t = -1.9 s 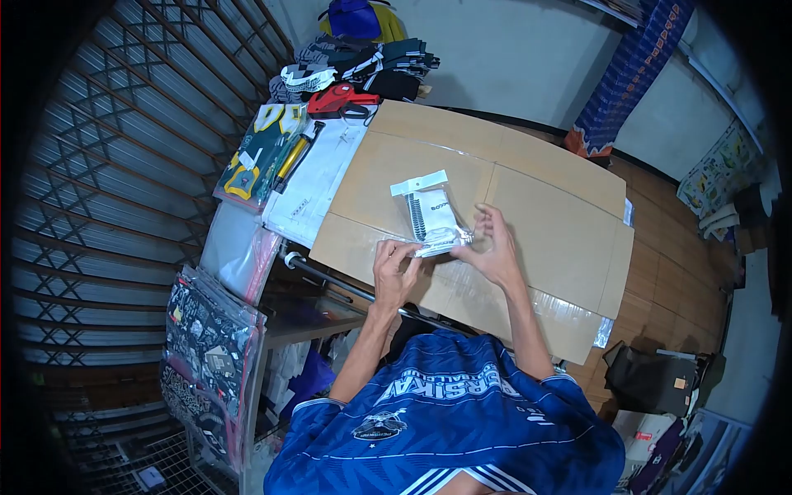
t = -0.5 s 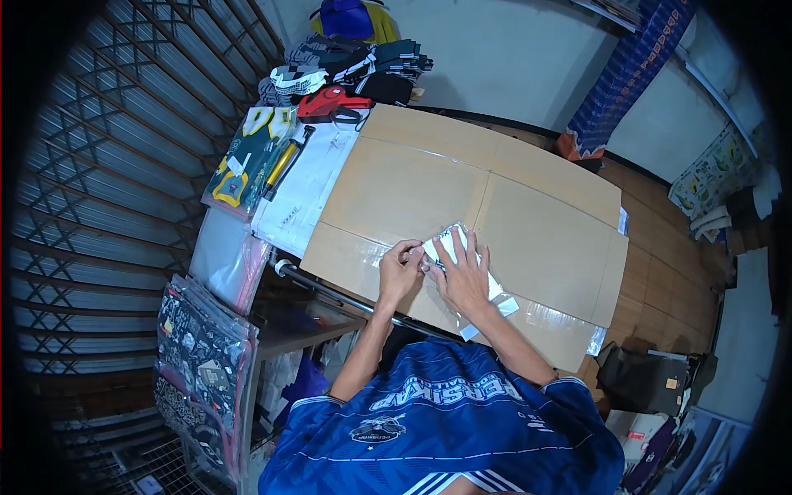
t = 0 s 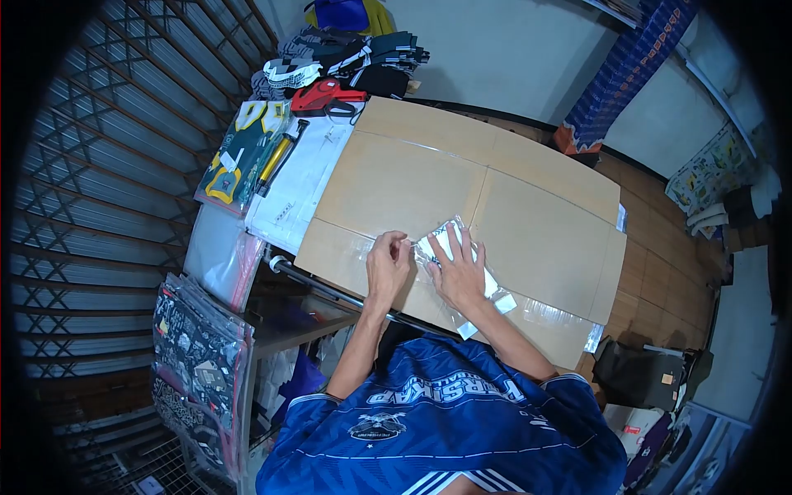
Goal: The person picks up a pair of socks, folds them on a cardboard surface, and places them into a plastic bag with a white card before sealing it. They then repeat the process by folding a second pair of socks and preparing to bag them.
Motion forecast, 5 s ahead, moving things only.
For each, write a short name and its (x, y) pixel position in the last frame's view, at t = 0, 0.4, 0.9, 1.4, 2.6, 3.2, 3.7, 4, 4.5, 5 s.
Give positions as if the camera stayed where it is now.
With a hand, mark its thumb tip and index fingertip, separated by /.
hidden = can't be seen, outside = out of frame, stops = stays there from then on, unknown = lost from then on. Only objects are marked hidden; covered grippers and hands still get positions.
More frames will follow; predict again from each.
white socks in clear plastic package: (459, 271) (462, 269) (439, 285) (355, 361) (240, 491) (205, 479) (194, 460) stops
left hand: (404, 244)/(402, 237) (420, 243)/(420, 230) (411, 273)/(407, 272) (324, 371)/(329, 365) outside (210, 493)/(207, 490) (195, 474)/(196, 480) (192, 476)/(193, 479) (186, 469)/(180, 471) (186, 458)/(181, 463)
right hand: (430, 266)/(431, 237) (432, 268)/(432, 236) (416, 301)/(421, 251) (341, 376)/(326, 332) (226, 491)/(226, 487) (191, 477)/(195, 475) (187, 455)/(188, 449) (186, 457)/(186, 450) (189, 453)/(188, 449) (186, 449)/(188, 447)

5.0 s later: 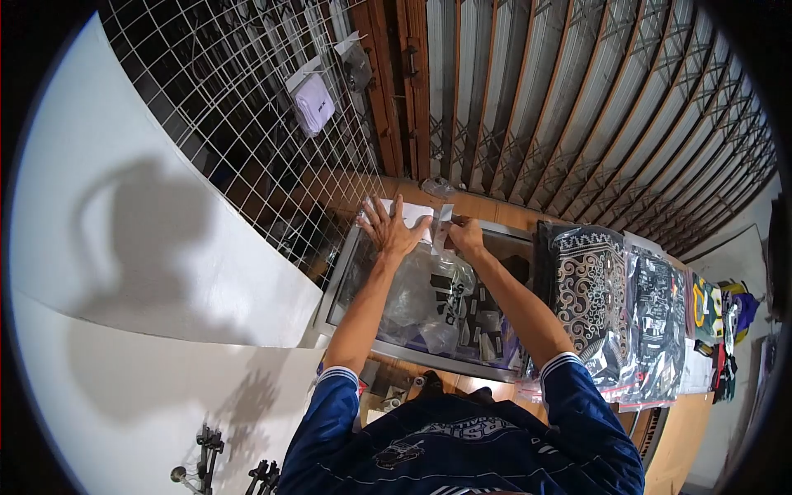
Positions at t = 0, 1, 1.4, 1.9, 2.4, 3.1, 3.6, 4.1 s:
white socks in clear plastic package: (406, 220) (407, 217) (424, 234) (424, 234) hidden hidden hidden hidden
black, grey and white grip socks: (733, 334) (733, 334) (733, 334) (733, 334) (733, 334) (733, 334) (732, 339) (740, 348)
left hand: (429, 220)/(397, 196) (428, 223)/(396, 195) (508, 346)/(501, 325) outside/(625, 491) (659, 491)/(663, 486) (720, 401)/(725, 394) (725, 356)/(732, 353) (741, 358)/(742, 356)
right hand: (444, 224)/(445, 226) (433, 394)/(431, 392) (538, 441)/(535, 440) outside outside (657, 480)/(657, 489) stops

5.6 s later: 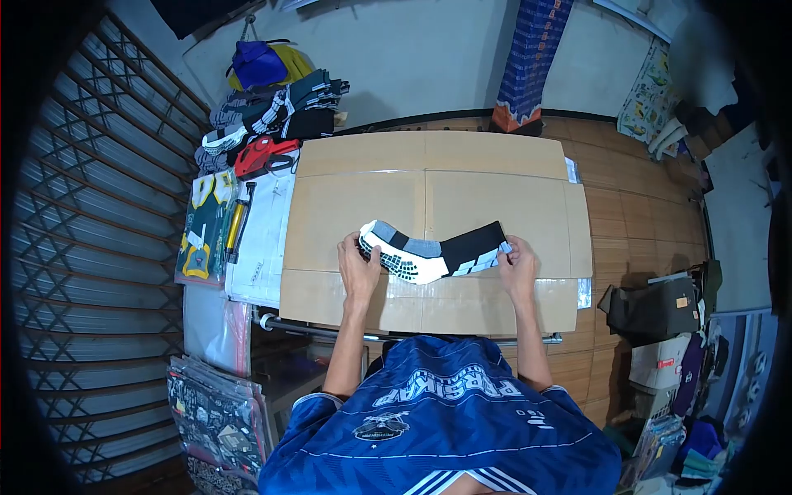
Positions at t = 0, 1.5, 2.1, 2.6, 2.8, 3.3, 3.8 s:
left hand: (376, 249)/(359, 235) (411, 281)/(414, 273) (410, 282)/(410, 277) (424, 267)/(414, 246) (424, 271)/(412, 245) (371, 244)/(353, 234) (373, 235)/(363, 226)
right hand: (504, 251)/(510, 236) (498, 249)/(506, 248) (496, 250)/(506, 249) (498, 253)/(507, 244) (504, 251)/(516, 238) (427, 277)/(427, 263) (423, 278)/(427, 257)

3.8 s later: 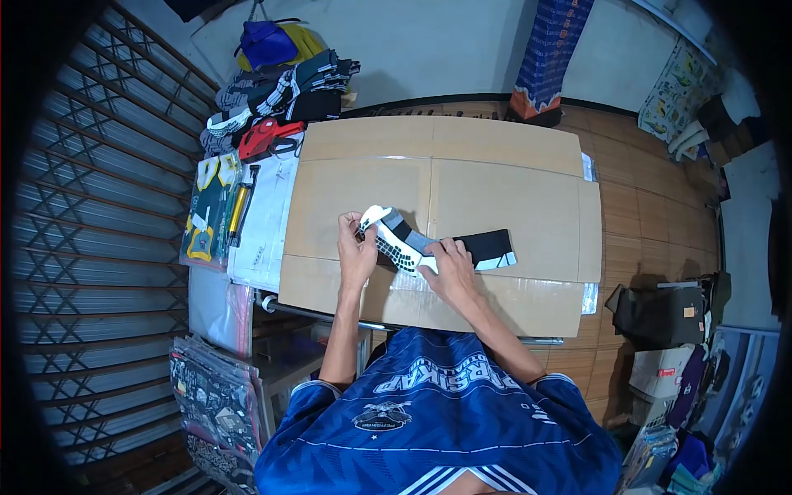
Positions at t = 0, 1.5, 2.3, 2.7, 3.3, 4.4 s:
black, grey and white grip socks: (428, 254) (444, 250) (450, 256) stops
left hand: (372, 225)/(363, 216) (430, 233)/(422, 230) (478, 277)/(470, 265) (480, 283)/(474, 262) (459, 289)/(475, 241) (466, 278)/(466, 247)
right hand: (423, 272)/(428, 251) (424, 275)/(434, 244) (495, 260)/(501, 255) (495, 262)/(500, 257) (495, 263)/(501, 258) (484, 261)/(500, 256)

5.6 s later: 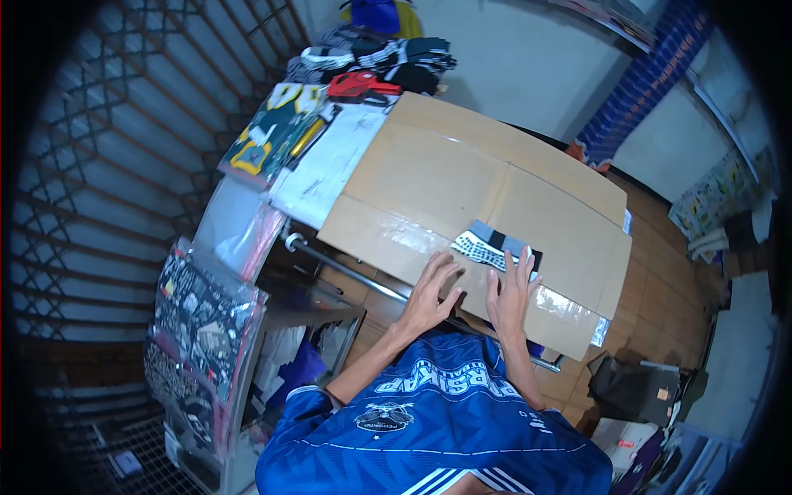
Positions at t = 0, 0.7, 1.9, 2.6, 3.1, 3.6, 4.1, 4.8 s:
clear plastic bag with white header: hidden hidden hidden (325, 388) (358, 369) (391, 326) (424, 256) (488, 243)
left hand: (460, 292)/(457, 264) (312, 382)/(310, 376) (258, 376)/(255, 374) (309, 406)/(307, 399) (319, 388)/(326, 382) (337, 350)/(335, 341) (370, 284)/(368, 279) (439, 252)/(447, 243)
right hand: (491, 274)/(508, 253) (350, 370)/(351, 361) (384, 395)/(386, 384) (326, 398)/(334, 391) (359, 381)/(354, 368) (424, 333)/(420, 322) (470, 259)/(465, 249) (541, 246)/(537, 239)

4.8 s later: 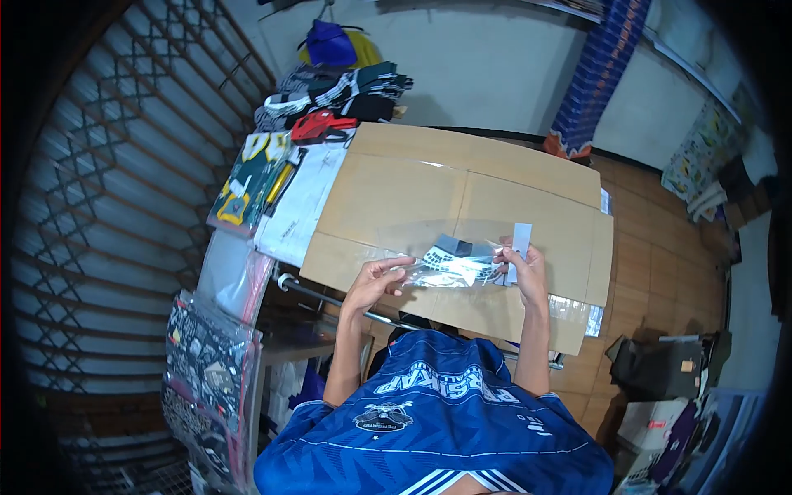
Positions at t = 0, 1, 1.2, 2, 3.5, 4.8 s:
black, grey and white grip socks: (460, 259) (471, 254) (477, 250) (474, 253) (452, 258) (418, 243)
clear plastic bag with white header: (455, 254) (392, 224) (394, 223) (402, 208) (394, 212) (385, 216)
left hand: (403, 272)/(412, 261) (395, 279)/(383, 257) (415, 291)/(398, 265) (425, 267)/(426, 248) (412, 263)/(412, 259) (408, 268)/(385, 245)
right hand: (504, 247)/(501, 240) (481, 277)/(488, 257) (488, 274)/(496, 256) (490, 270)/(495, 262) (466, 278)/(465, 262) (436, 274)/(440, 254)

